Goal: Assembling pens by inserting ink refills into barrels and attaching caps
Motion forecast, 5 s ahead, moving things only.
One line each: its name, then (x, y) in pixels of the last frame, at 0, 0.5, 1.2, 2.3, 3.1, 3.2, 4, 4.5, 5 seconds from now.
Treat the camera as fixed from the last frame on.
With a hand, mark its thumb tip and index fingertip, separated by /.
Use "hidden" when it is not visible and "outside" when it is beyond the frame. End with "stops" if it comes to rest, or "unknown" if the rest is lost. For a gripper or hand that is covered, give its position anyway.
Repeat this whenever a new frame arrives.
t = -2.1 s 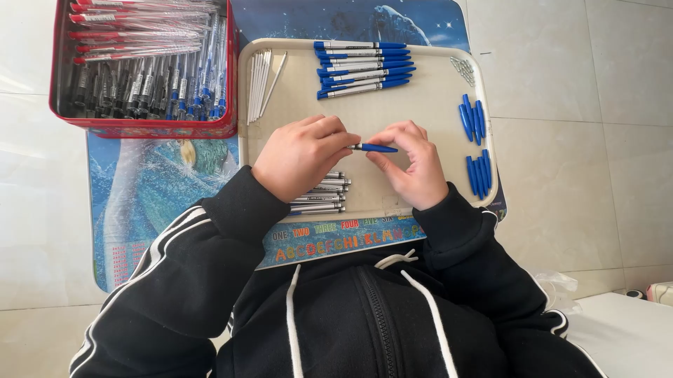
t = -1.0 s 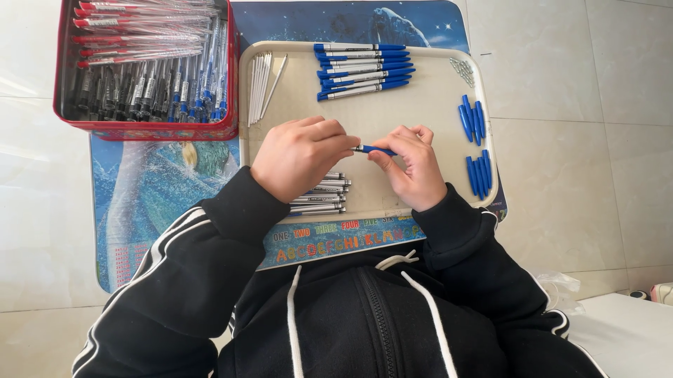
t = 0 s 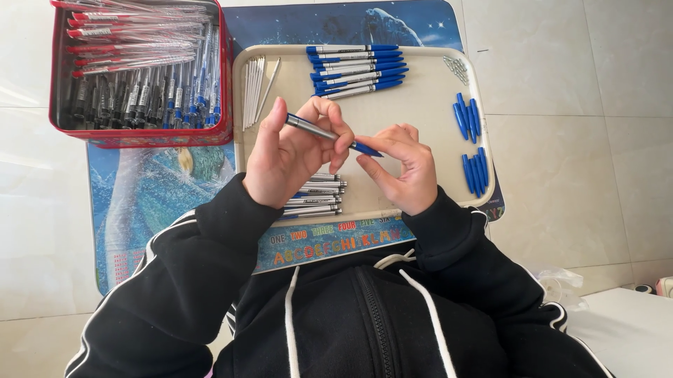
blue and white pen: (332, 136) (332, 138) (358, 94) hidden (359, 101) stops
white ink refill: hidden hidden hidden hidden (302, 92) (303, 92) (321, 117) (347, 140) (347, 141)
small metal spring: hidden hidden hidden hidden (448, 59) (450, 60) (412, 92) (377, 122) (376, 122)
left hand: (273, 100)/(342, 120) (276, 108)/(340, 116) (235, 87)/(256, 58) (223, 74)/(243, 73) (292, 97)/(292, 108) (292, 98)/(295, 106) (318, 119)/(322, 122) (335, 148)/(350, 139) (334, 152)/(348, 142)
right hand: (357, 159)/(355, 139) (356, 159)/(353, 136) (378, 69)/(376, 71) (270, 67)/(271, 88) (451, 61)/(456, 64) (453, 59)/(455, 67) (388, 119)/(369, 112) (384, 117)/(377, 110) (373, 122)/(366, 115)

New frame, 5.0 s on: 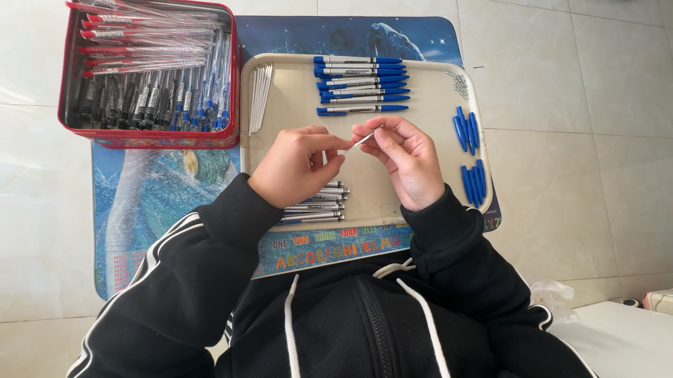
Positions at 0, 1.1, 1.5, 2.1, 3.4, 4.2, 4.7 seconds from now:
white ink refill: (350, 147) (347, 155) (339, 154) (340, 156) (363, 137) hidden hidden
small metal spring: (379, 130) (369, 142) (361, 144) (359, 152) hidden hidden hidden
blue pen grip cap: (460, 133) (439, 140) (392, 138) (375, 150) (389, 143) (375, 159) (368, 158)
white pen barrel with blue clip: hidden hidden (323, 184) (323, 184) (305, 131) (335, 160) (332, 157)
left hand: (337, 157)/(351, 149) (336, 158)/(356, 147) (329, 155)/(347, 149) (331, 156)/(346, 153) (308, 135)/(313, 129) (340, 158)/(349, 157) (342, 160)/(345, 155)
right hand: (376, 130)/(369, 122) (439, 143)/(445, 139) (392, 140)/(388, 136) (375, 151)/(371, 147) (382, 143)/(375, 137) (363, 159)/(357, 143) (368, 152)/(360, 161)

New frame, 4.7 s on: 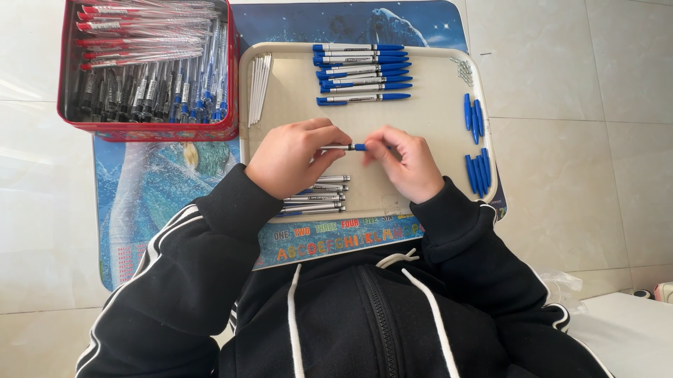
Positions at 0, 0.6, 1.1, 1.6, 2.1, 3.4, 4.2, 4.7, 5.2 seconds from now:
blue pen grip cap: (368, 147) (371, 147) (370, 148) (378, 141) (372, 139) hidden (398, 100) stops
white pen barrel with blue clip: (331, 147) (328, 146) (330, 148) (329, 127) (322, 119) (348, 101) hidden hidden hidden
left hand: (342, 149)/(345, 145) (341, 147)/(345, 145) (343, 148)/(347, 146) (343, 136)/(325, 108) (279, 100)/(345, 117) (272, 85)/(276, 85) (203, 56)/(217, 55) (206, 59)/(223, 58) (229, 63)/(235, 60)
right hand: (368, 141)/(360, 151) (354, 156)/(359, 136) (363, 146)/(357, 148) (371, 139)/(362, 139) (360, 142)/(363, 130) (381, 86)/(377, 75) (285, 84)/(272, 85) (275, 84)/(273, 91) (280, 95)/(284, 108)

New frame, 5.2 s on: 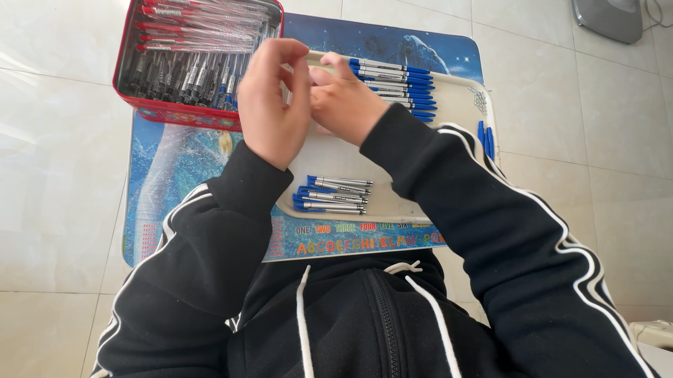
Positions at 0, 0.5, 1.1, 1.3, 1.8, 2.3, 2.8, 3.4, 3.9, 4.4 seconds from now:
white ink refill: hidden (379, 138) (364, 119) (364, 118) (366, 119) (388, 135) (390, 140) (389, 143) (380, 132) (369, 128)
small metal spring: hidden hidden hidden hidden (481, 103) (416, 137) (412, 141) (400, 143) (390, 132) (376, 129)
blue pen grip cap: (487, 189) (487, 189) (487, 189) (487, 189) (487, 189) (487, 189) (487, 189) (484, 189) (408, 174) (396, 134)
left hand: (297, 60)/(303, 59) (374, 137)/(361, 141) (359, 125)/(358, 119) (358, 123)/(356, 119) (365, 124)/(374, 113) (379, 134)/(390, 135) (378, 138)/(386, 139) (374, 138)/(388, 141) (365, 128)/(379, 129) (352, 127)/(365, 127)
right hand: (317, 98)/(319, 111) (390, 136)/(391, 149) (482, 107)/(480, 108) (481, 108)/(479, 109) (484, 106)/(482, 103) (425, 139)/(421, 135) (414, 142)/(410, 137) (487, 194)/(492, 191) (407, 178)/(405, 173) (393, 137)/(383, 129)

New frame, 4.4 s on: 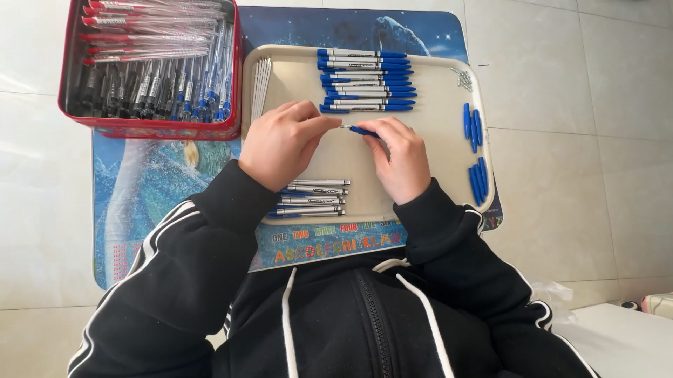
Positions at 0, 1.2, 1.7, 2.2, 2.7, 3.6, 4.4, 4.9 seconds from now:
white ink refill: (339, 126) (363, 121) (360, 125) hidden hidden hidden hidden hidden
blue pen grip cap: (365, 131) (387, 125) (384, 127) (362, 139) (367, 142) (358, 142) (379, 154) (358, 148)
white pen barrel with blue clip: (320, 183) (323, 160) (311, 120) (329, 137) (333, 143) hidden (336, 153) (332, 148)
left hand: (321, 126)/(335, 125) (335, 159)/(332, 157) (316, 124)/(314, 119) (337, 139)/(335, 134) (337, 144)/(342, 140) (340, 142)/(345, 140) (350, 154)/(354, 154) (344, 148)/(350, 146)
right hand: (366, 133)/(355, 125) (385, 128)/(375, 119) (382, 132)/(372, 121) (361, 139)/(350, 132) (358, 146)/(357, 111) (358, 137)/(347, 138) (349, 151)/(365, 136) (360, 138)/(353, 155)

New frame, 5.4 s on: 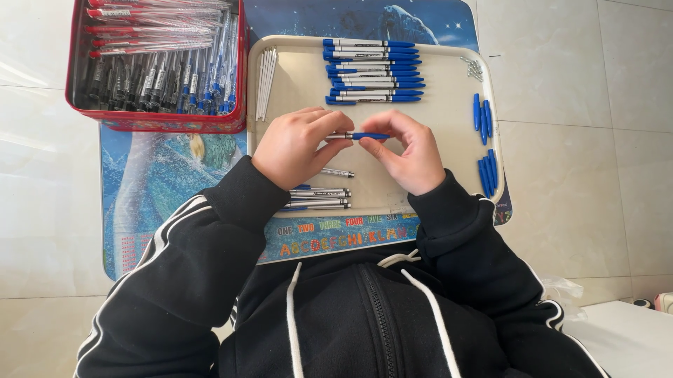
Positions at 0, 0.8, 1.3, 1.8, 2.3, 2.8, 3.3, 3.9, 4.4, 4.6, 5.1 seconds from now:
white ink refill: hidden hidden hidden hidden hidden hidden hidden hidden (296, 138) (300, 127) (314, 88)
white pen barrel with blue clip: (334, 135) (338, 142) (336, 131) (322, 130) (318, 126) (349, 92) (353, 98) hidden hidden hidden (352, 106)
left hand: (348, 138)/(347, 131) (350, 141)/(345, 147) (352, 134)/(339, 129) (281, 88)/(347, 124) (265, 84)/(347, 112) (301, 85)/(324, 80) (249, 67)/(280, 70) (185, 53)/(225, 52) (209, 51)/(240, 60) (246, 57)/(255, 65) (310, 90)/(298, 105)
right hand: (355, 139)/(357, 128) (360, 136)/(357, 149) (362, 134)/(359, 136) (360, 140)/(354, 131) (359, 141)/(354, 130) (385, 96)/(381, 94) (370, 81)/(368, 72) (290, 93)/(273, 91) (290, 108)/(296, 119) (296, 95)/(288, 108) (421, 63)/(415, 75)

